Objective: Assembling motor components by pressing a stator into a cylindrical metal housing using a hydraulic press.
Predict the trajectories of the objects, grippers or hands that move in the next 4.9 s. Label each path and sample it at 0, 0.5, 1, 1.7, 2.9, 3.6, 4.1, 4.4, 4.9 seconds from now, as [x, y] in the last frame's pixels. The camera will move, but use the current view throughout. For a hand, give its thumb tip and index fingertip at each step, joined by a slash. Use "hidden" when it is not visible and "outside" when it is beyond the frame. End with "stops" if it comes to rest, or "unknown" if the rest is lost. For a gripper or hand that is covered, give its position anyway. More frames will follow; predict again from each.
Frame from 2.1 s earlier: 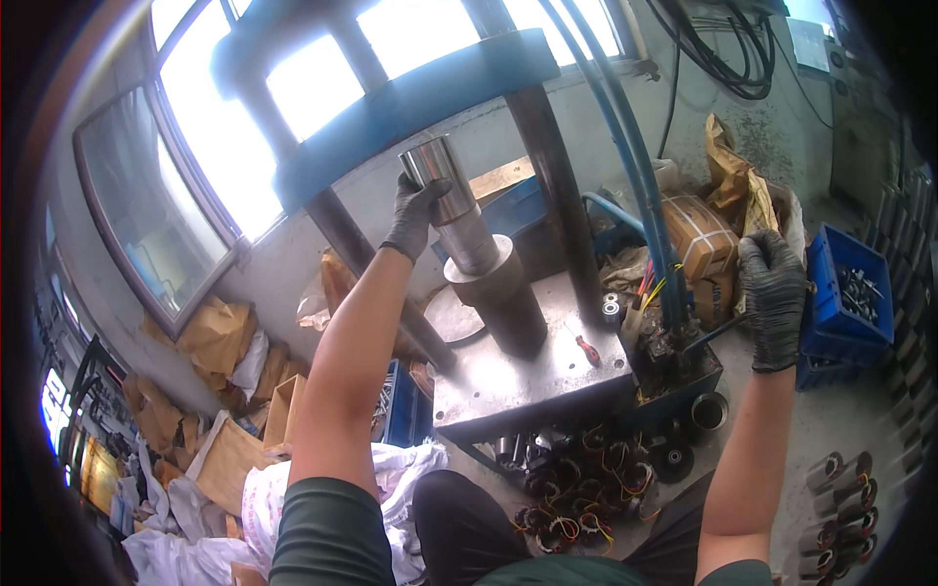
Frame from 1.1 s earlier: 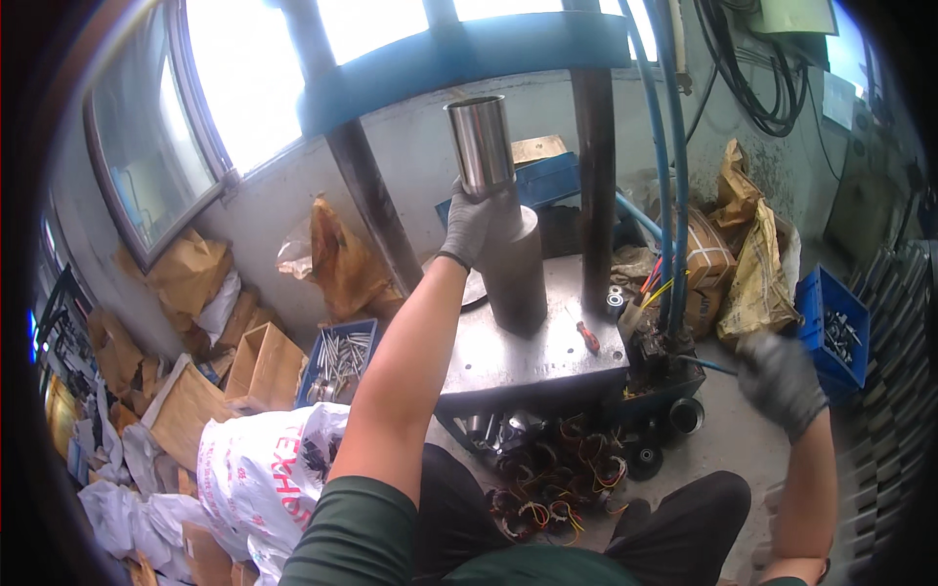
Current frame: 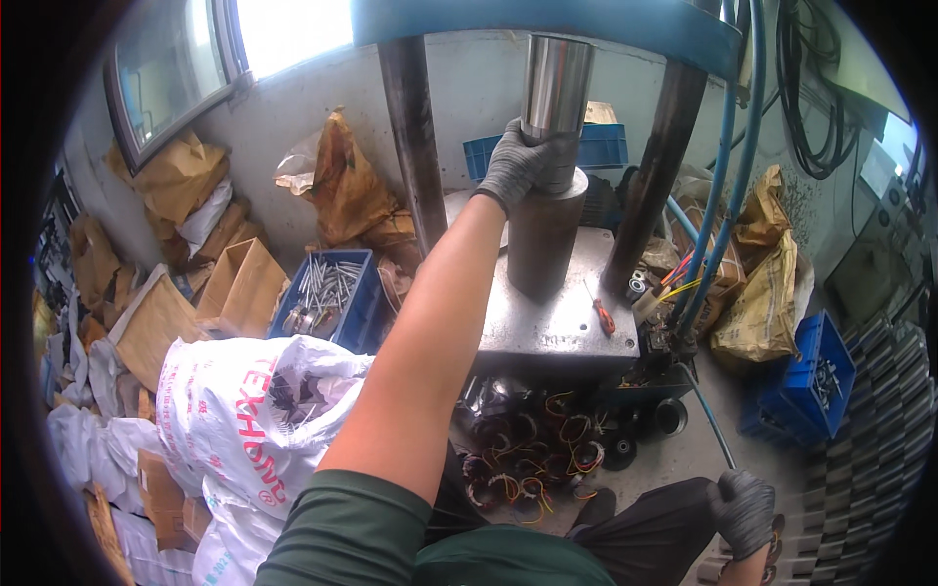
shiny steel cylindrical motor housing: [557, 91] [555, 92] [558, 96] [560, 98] [551, 120] [553, 130] stops
press lever with ball knob: [709, 416] [708, 418] [735, 359] [710, 422] stops
left hand: [571, 142]/[540, 121] [542, 124]/[541, 112] [556, 123]/[547, 111] [553, 120]/[558, 114] [568, 145]/[535, 119] [569, 154]/[539, 136] [575, 157]/[545, 143] stops
right hand: [712, 489]/[724, 493] [715, 487]/[727, 491] [793, 322]/[791, 306] [711, 497]/[718, 495] [715, 498]/[721, 491] [733, 485]/[729, 468] stops

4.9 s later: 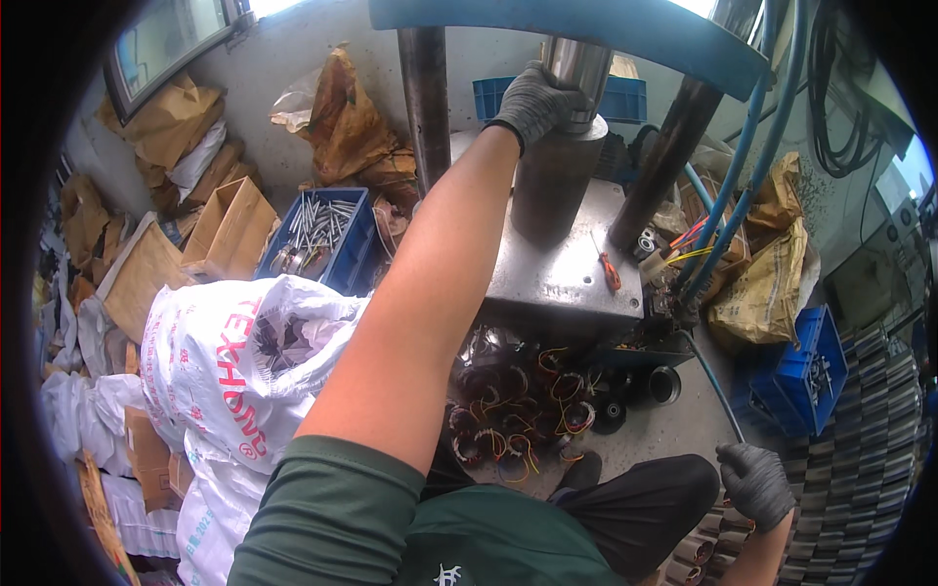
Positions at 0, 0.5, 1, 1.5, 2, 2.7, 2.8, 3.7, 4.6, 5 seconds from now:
shiny steel cylindrical motor housing: [575, 79] [574, 80] [578, 82] [576, 82] [580, 81] [583, 85] [569, 88] [488, 225] [464, 205] [527, 225]
press lever with ball knob: [717, 391] [718, 390] [720, 387] [723, 383] [747, 363] [761, 315] [761, 314] [738, 377] stops
left hand: [590, 106]/[557, 86] [590, 106]/[556, 86] [592, 108]/[558, 89] [592, 109]/[556, 90] [590, 108]/[560, 87] [583, 110]/[563, 85] [576, 127]/[554, 93] [525, 244]/[523, 214] [492, 217]/[500, 213] [522, 212]/[546, 213]
right hand: [732, 462]/[728, 447] [737, 460]/[731, 442] [735, 455]/[731, 439] [741, 455]/[733, 440] [804, 367]/[803, 346] [803, 234]/[820, 231] [805, 234]/[821, 225] [541, 291]/[555, 226] [551, 122]/[599, 97] [582, 196]/[577, 189]

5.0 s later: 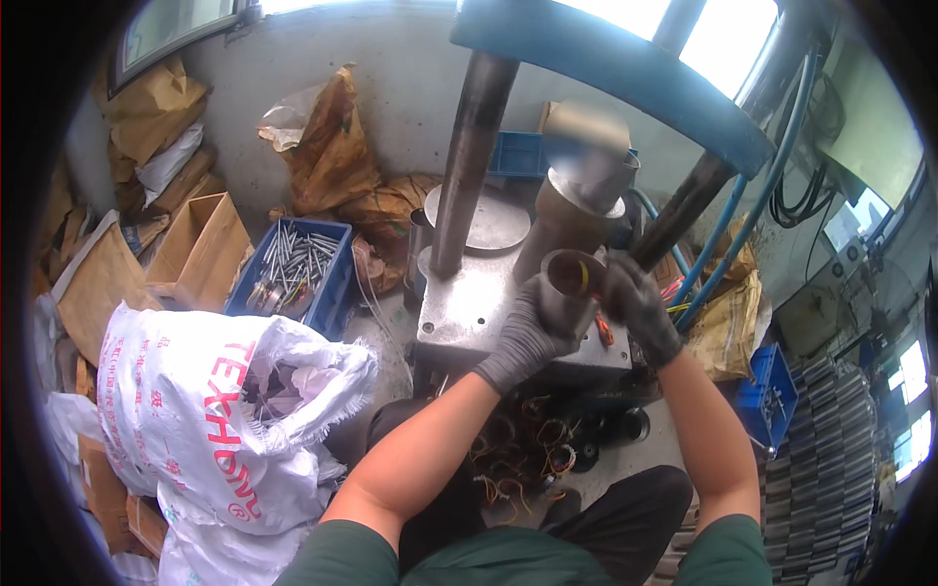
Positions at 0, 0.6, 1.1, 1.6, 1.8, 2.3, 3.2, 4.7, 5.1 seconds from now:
shiny steel cylindrical motor housing: [567, 292] [656, 456] [674, 533] [668, 584] outside outside hidden hidden hidden
left hand: [548, 274]/[564, 276] [550, 368]/[551, 320] [529, 454]/[551, 444] [495, 453]/[493, 442] [510, 463]/[510, 450] [524, 463]/[526, 452] [568, 371]/[566, 351] [595, 390]/[609, 343] [601, 387]/[598, 334]
right hand: [611, 267]/[601, 258] [665, 466]/[661, 456] [676, 539]/[669, 541] outside outside [680, 579]/[675, 577] [533, 415]/[541, 397] [633, 383]/[623, 353] [633, 389]/[623, 349]

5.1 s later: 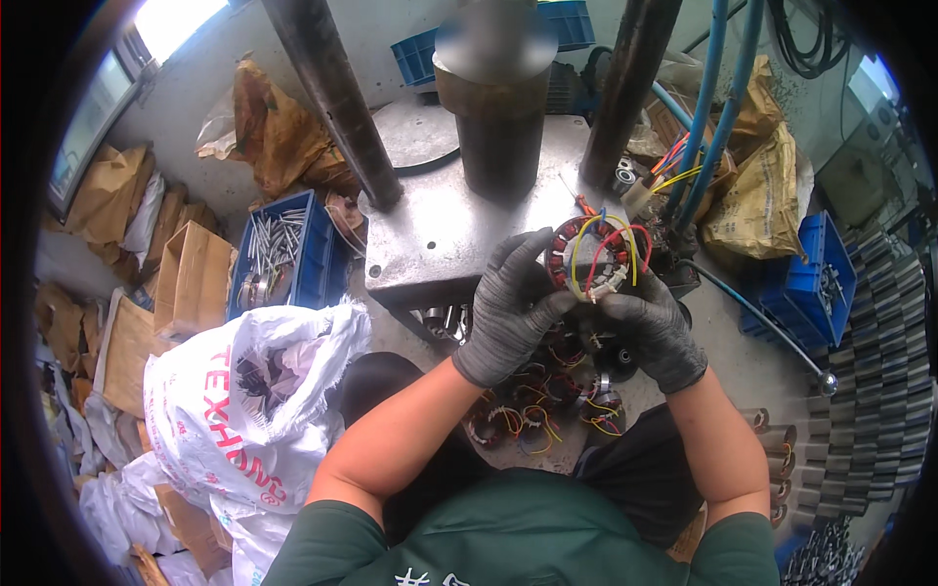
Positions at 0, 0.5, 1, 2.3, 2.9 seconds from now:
wound stator with colored leads: [591, 259] [589, 266] [574, 264] [569, 297] [568, 292]
left hand: [574, 302]/[549, 232] [571, 311]/[544, 235] [564, 291]/[538, 232] [565, 292]/[569, 252] [573, 322]/[561, 244]
right hand: [610, 303]/[598, 245] [637, 284]/[598, 263] [635, 258]/[578, 257] [580, 299]/[566, 276] [587, 292]/[566, 266]

